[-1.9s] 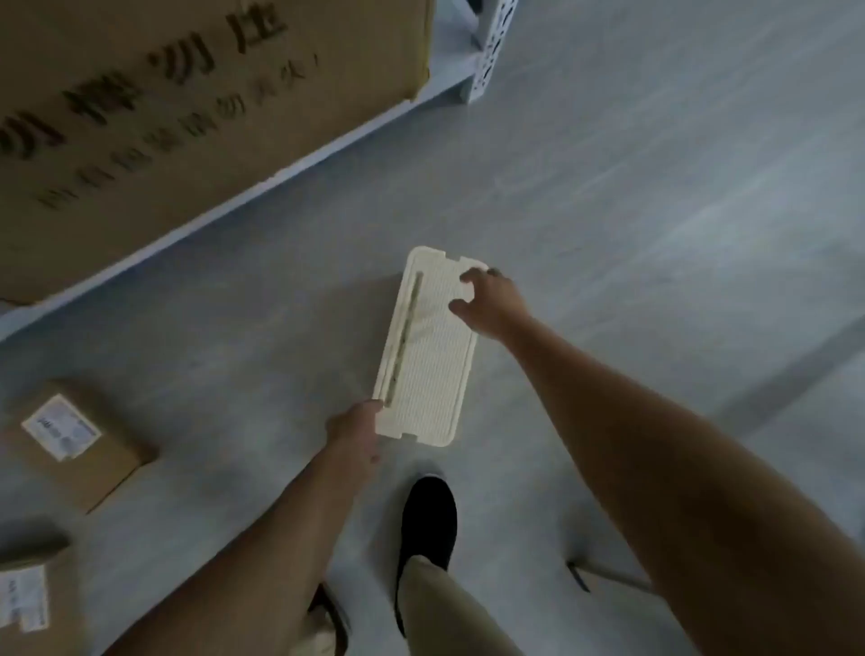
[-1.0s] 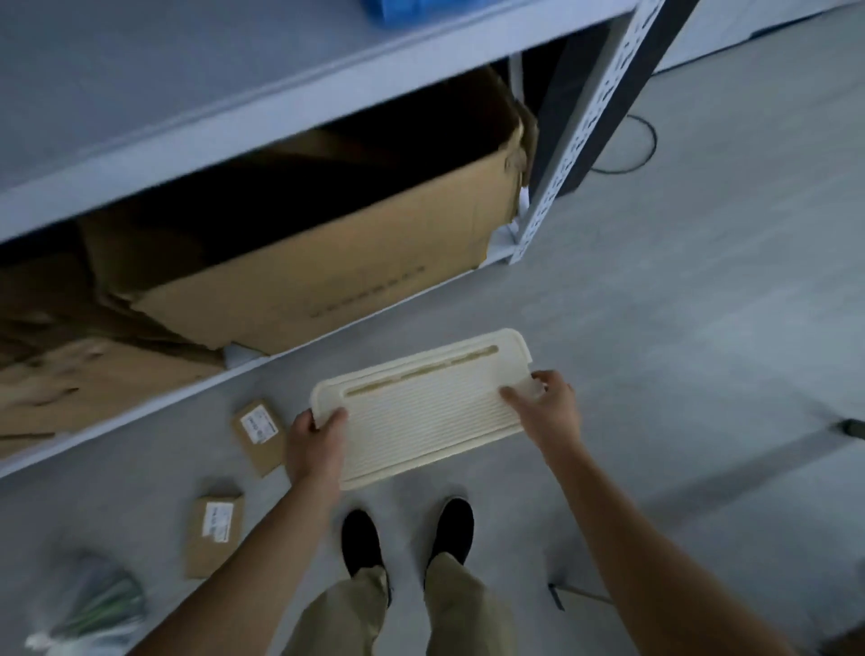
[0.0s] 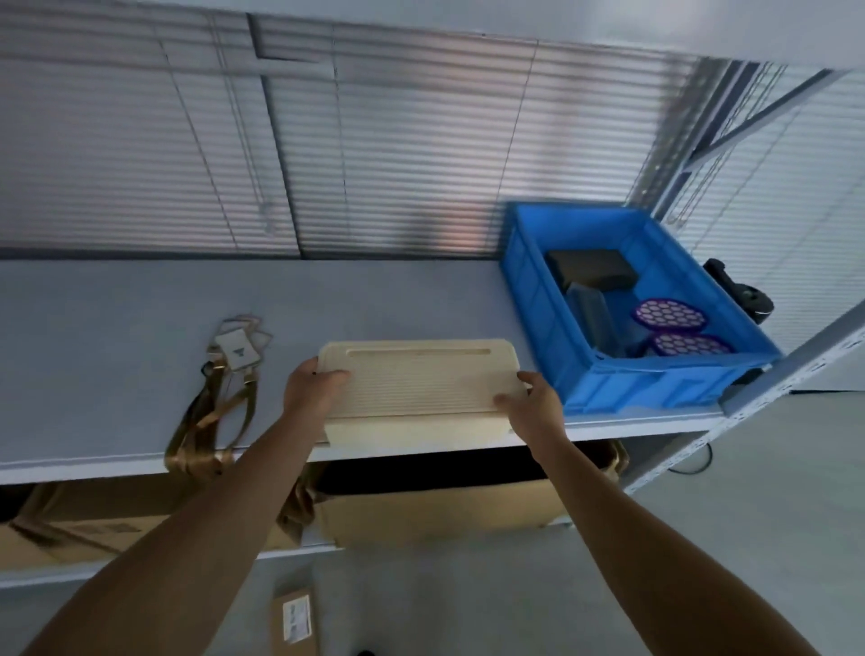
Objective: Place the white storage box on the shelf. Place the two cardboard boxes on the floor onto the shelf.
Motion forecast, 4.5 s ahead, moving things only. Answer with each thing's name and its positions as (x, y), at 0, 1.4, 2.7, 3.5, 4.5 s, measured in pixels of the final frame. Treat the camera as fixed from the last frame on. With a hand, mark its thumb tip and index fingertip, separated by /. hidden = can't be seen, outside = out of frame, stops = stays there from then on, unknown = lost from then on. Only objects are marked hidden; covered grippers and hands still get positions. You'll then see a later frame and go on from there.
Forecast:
white storage box: (419, 390) (427, 277) hidden hidden (438, 267)
small labeled cardboard box: (293, 622) (293, 622) (293, 622) (290, 634) outside
left hand: (348, 374)/(340, 364) (395, 266)/(372, 278) outside outside outside
right hand: (494, 395)/(515, 373) (477, 271)/(483, 275) outside outside/(299, 614) outside

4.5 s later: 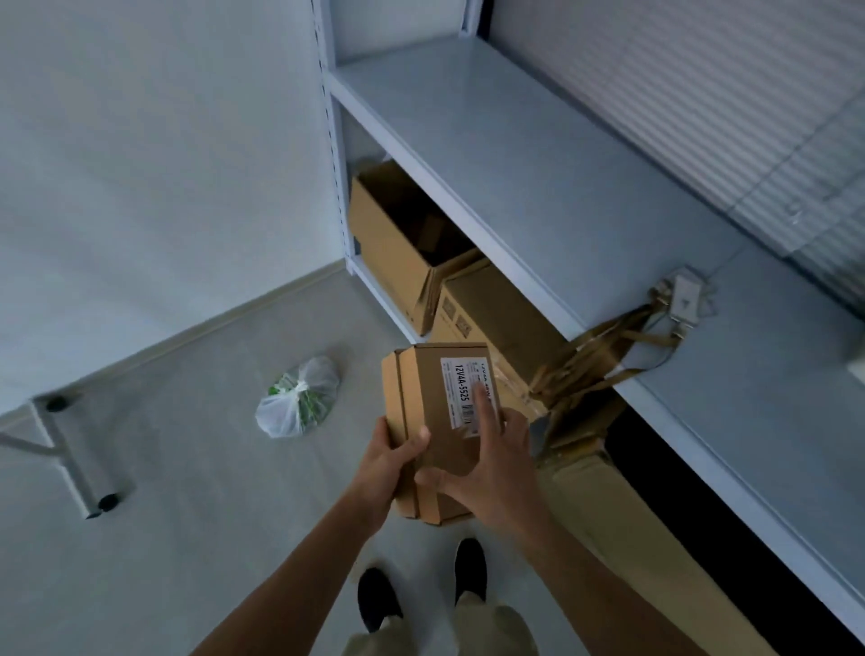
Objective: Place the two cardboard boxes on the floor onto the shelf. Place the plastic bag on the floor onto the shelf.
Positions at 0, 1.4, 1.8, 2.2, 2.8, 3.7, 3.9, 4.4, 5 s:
small labeled cardboard box: (400, 430) outside outside outside outside stops
small labeled cardboard box: (453, 419) outside outside outside outside stops
white and green plastic bag: (297, 398) (297, 398) (297, 398) (297, 398) (297, 398) (297, 398) (296, 396) (302, 399) (347, 376)
left hand: (437, 433)/(419, 419) outside/(855, 448) outside outside (686, 426)/(697, 430) (268, 416)/(264, 417) (286, 419)/(265, 407) (283, 406)/(269, 406) (319, 342)/(311, 357)
right hand: (416, 470)/(482, 378) outside outside outside (811, 491)/(800, 487) (302, 391)/(303, 383) (299, 400)/(289, 371) (297, 383)/(292, 380) (337, 351)/(344, 347)

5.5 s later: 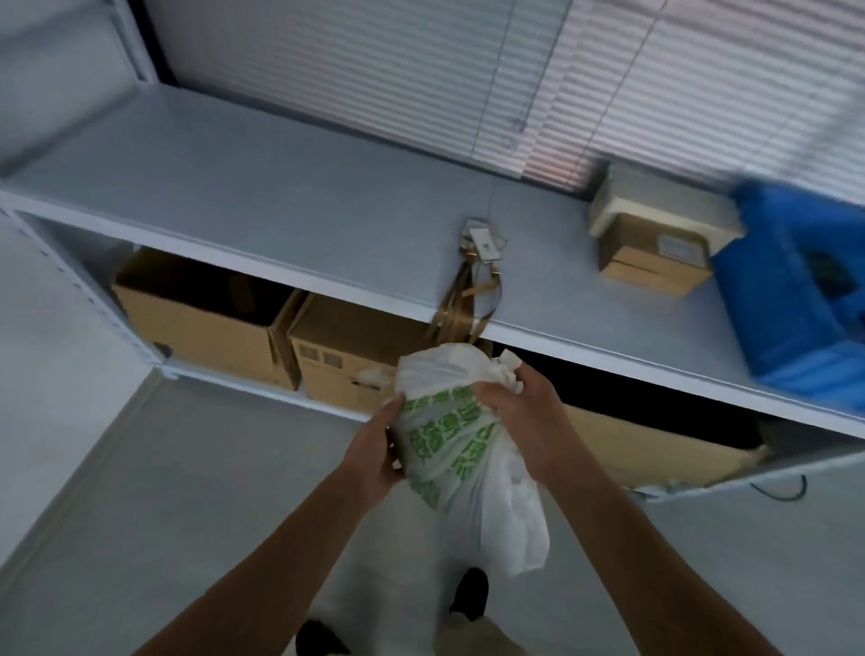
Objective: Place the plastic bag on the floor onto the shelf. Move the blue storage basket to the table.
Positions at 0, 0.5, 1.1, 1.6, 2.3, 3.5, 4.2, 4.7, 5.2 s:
white and green plastic bag: (468, 449) (634, 380) (585, 231) (579, 208) (571, 212) (635, 222) (635, 222) (635, 222) hidden
blue storage basket: (800, 291) (800, 291) (800, 291) (800, 291) (800, 291) (800, 291) outside outside outside
left hand: (409, 397)/(417, 406) (595, 329)/(587, 355) (574, 251)/(559, 254) (586, 229)/(559, 215) (574, 250)/(553, 216) (854, 297)/(805, 297) (833, 325)/(795, 319) (831, 378)/(801, 375) outside
right hand: (470, 390)/(472, 374) (680, 310)/(681, 298) (621, 168)/(621, 164) (599, 164)/(597, 171) (592, 179)/(588, 188) outside outside outside outside

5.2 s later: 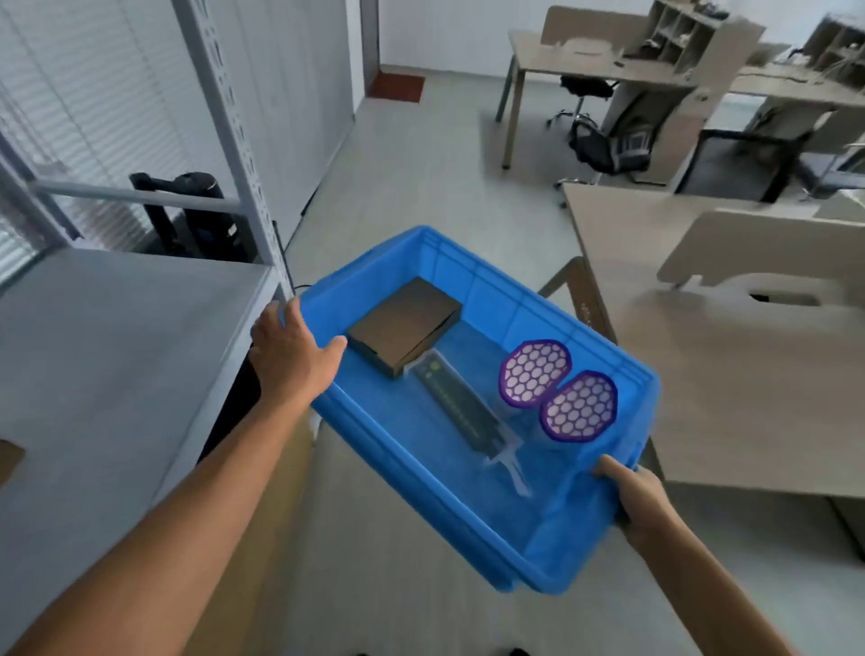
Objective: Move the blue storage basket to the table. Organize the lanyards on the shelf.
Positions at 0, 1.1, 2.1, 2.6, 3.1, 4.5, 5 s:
blue storage basket: (470, 403) outside outside outside outside outside hidden
left hand: (342, 339)/(289, 305) (820, 362)/(805, 351) outside outside outside outside unknown
right hand: (586, 471)/(583, 457) outside outside outside outside outside unknown

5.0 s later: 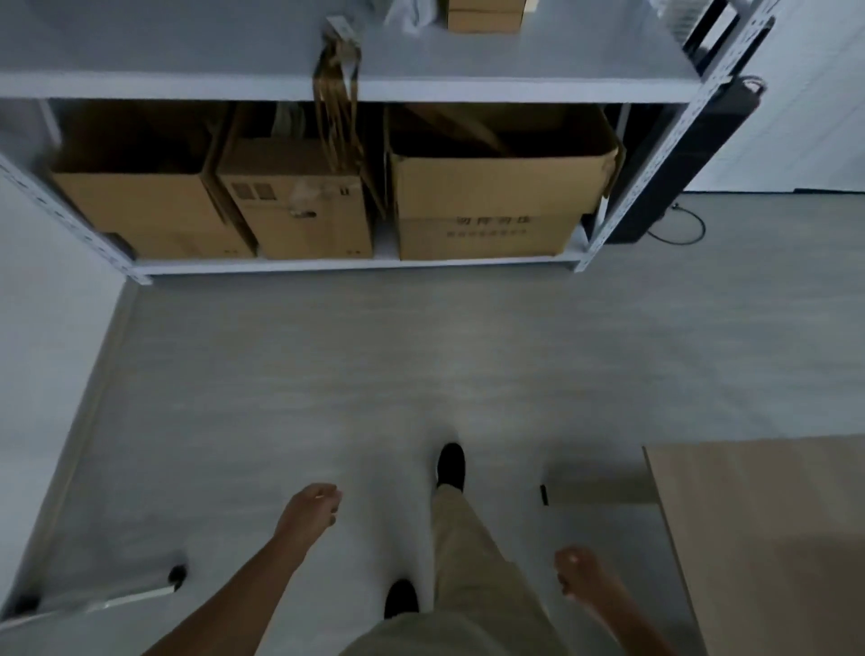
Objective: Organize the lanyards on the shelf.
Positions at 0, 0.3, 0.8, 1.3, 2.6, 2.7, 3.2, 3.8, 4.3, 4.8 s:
bunch of brown lanyards with badges: (339, 92) (339, 92) (339, 92) (348, 105) (357, 94) (366, 87) (392, 38) (393, 61) (379, 78) (382, 72)

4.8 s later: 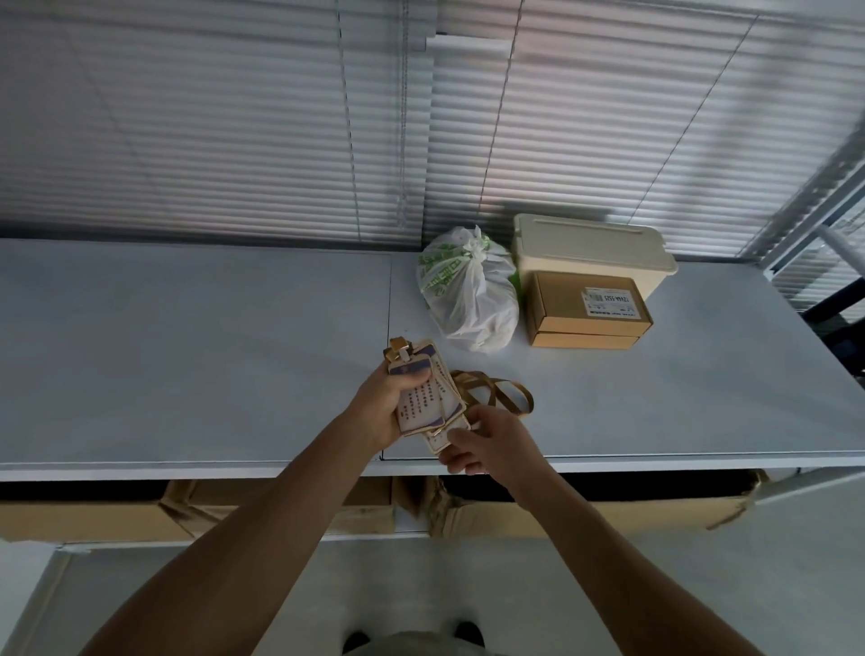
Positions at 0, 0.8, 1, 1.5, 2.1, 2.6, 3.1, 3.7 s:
bunch of brown lanyards with badges: (439, 399) (438, 398) (436, 395) (446, 398) (349, 419) (229, 360) (325, 338) (348, 319)
left hand: (431, 375)/(434, 358) (425, 371)/(432, 360) (424, 373)/(429, 357) (434, 382)/(438, 373) (345, 420)/(340, 415) (215, 337)/(250, 333) (309, 293)/(312, 282) (335, 264)/(330, 264)
right hand: (450, 433)/(451, 429) (462, 392)/(447, 382) (450, 391)/(445, 374) (434, 408)/(448, 369) (360, 416)/(357, 394) (277, 381)/(271, 361) (352, 401)/(356, 392) (352, 365)/(363, 329)

